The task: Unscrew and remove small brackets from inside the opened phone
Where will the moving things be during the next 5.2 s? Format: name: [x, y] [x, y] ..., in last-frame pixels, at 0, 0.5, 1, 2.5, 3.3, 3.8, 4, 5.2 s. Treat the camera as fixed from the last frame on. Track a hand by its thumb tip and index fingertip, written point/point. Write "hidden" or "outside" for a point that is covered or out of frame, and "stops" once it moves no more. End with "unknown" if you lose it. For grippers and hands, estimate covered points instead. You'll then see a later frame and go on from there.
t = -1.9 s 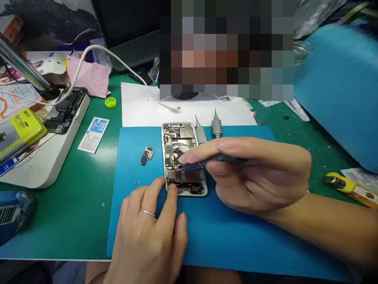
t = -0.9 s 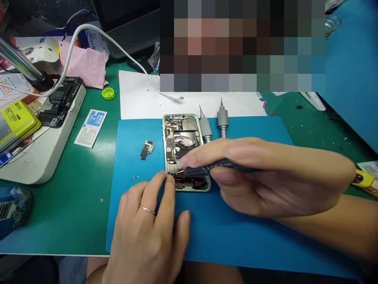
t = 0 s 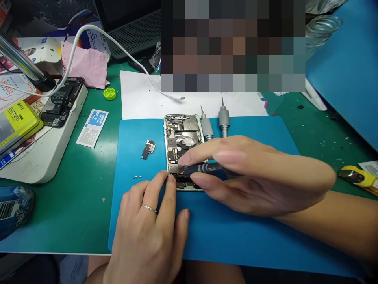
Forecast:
dark grey precision screwdriver: [210, 169] [201, 171] [199, 171] [212, 160] [202, 166] [198, 169] [204, 164] [213, 153]
left hand: [179, 204]/[175, 177] [174, 205]/[175, 178] [175, 204]/[173, 176] [183, 207]/[175, 176] [183, 206]/[175, 176] [180, 207]/[178, 178] [180, 208]/[178, 177] [176, 207]/[178, 195]
right hand: [192, 170]/[210, 141] [194, 176]/[189, 179] [191, 177]/[186, 178] unknown

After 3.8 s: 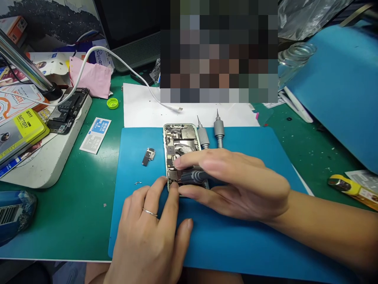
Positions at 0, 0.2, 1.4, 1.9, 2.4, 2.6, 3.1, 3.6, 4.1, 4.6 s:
dark grey precision screwdriver: [196, 177] [200, 172] [208, 163] [206, 170] [203, 177] [202, 175] [206, 172] [210, 166] [227, 166] [234, 156]
left hand: [180, 214]/[178, 184] [180, 214]/[177, 183] [175, 213]/[177, 201] [175, 211]/[178, 199] [176, 212]/[177, 188] [178, 212]/[179, 185] [179, 212]/[178, 185] [179, 213]/[179, 188] [178, 214]/[186, 186] [176, 225]/[185, 197]
right hand: [183, 182]/[179, 173] [189, 176]/[198, 142] [190, 165]/[185, 149] unknown

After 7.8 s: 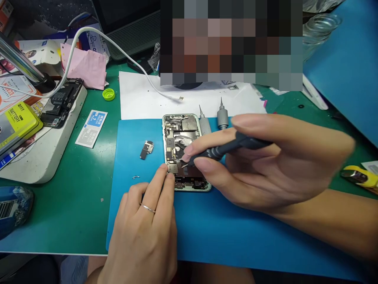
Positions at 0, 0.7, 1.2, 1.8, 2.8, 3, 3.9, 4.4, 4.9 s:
dark grey precision screwdriver: hidden [224, 143] [228, 139] [225, 138] [221, 140] [220, 140] [218, 160] [217, 167] [220, 168]
small square metal bracket: [173, 168] [173, 168] [173, 169] [167, 164] [151, 167] stops
left hand: [162, 210]/[172, 174] [163, 207]/[184, 176] [165, 209]/[181, 174] [176, 206]/[170, 169] [170, 200]/[158, 168] [171, 200]/[159, 168] [170, 199]/[161, 171] stops

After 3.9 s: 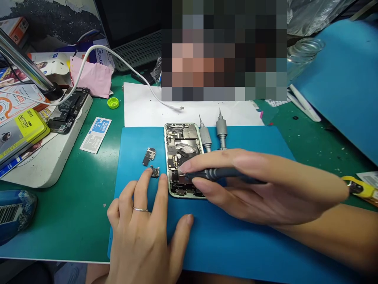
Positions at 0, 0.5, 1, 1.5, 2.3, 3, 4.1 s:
dark grey precision screwdriver: [219, 169] [218, 175] [221, 177] [228, 182] [179, 173] [219, 154] [345, 110]
left hand: [172, 206]/[164, 177] [171, 206]/[163, 176] [171, 205]/[162, 175] [172, 208]/[161, 176] [169, 205]/[167, 182] [180, 208]/[168, 178] [178, 220]/[175, 199]

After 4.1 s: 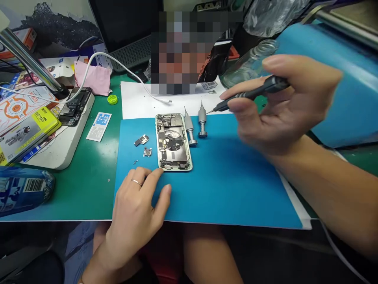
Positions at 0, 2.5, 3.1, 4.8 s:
dark grey precision screwdriver: [251, 94] [186, 146] [179, 152] [179, 147]
left hand: [165, 185]/[163, 171] [174, 188]/[168, 162] [173, 189]/[166, 173] [175, 186]/[163, 160]
right hand: [231, 110]/[285, 63] [179, 156]/[169, 149] [178, 158]/[175, 155] [185, 153]/[175, 135]

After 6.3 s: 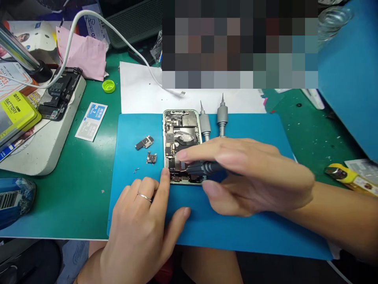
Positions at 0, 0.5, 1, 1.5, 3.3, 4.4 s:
dark grey precision screwdriver: [208, 168] [213, 167] hidden hidden [224, 167] [232, 156]
left hand: [183, 205]/[170, 169] [185, 206]/[170, 169] [186, 206]/[170, 169] [184, 205]/[172, 168] [185, 206]/[189, 173] [187, 210]/[190, 176]
right hand: [182, 181]/[176, 163] [192, 170]/[183, 169] unknown

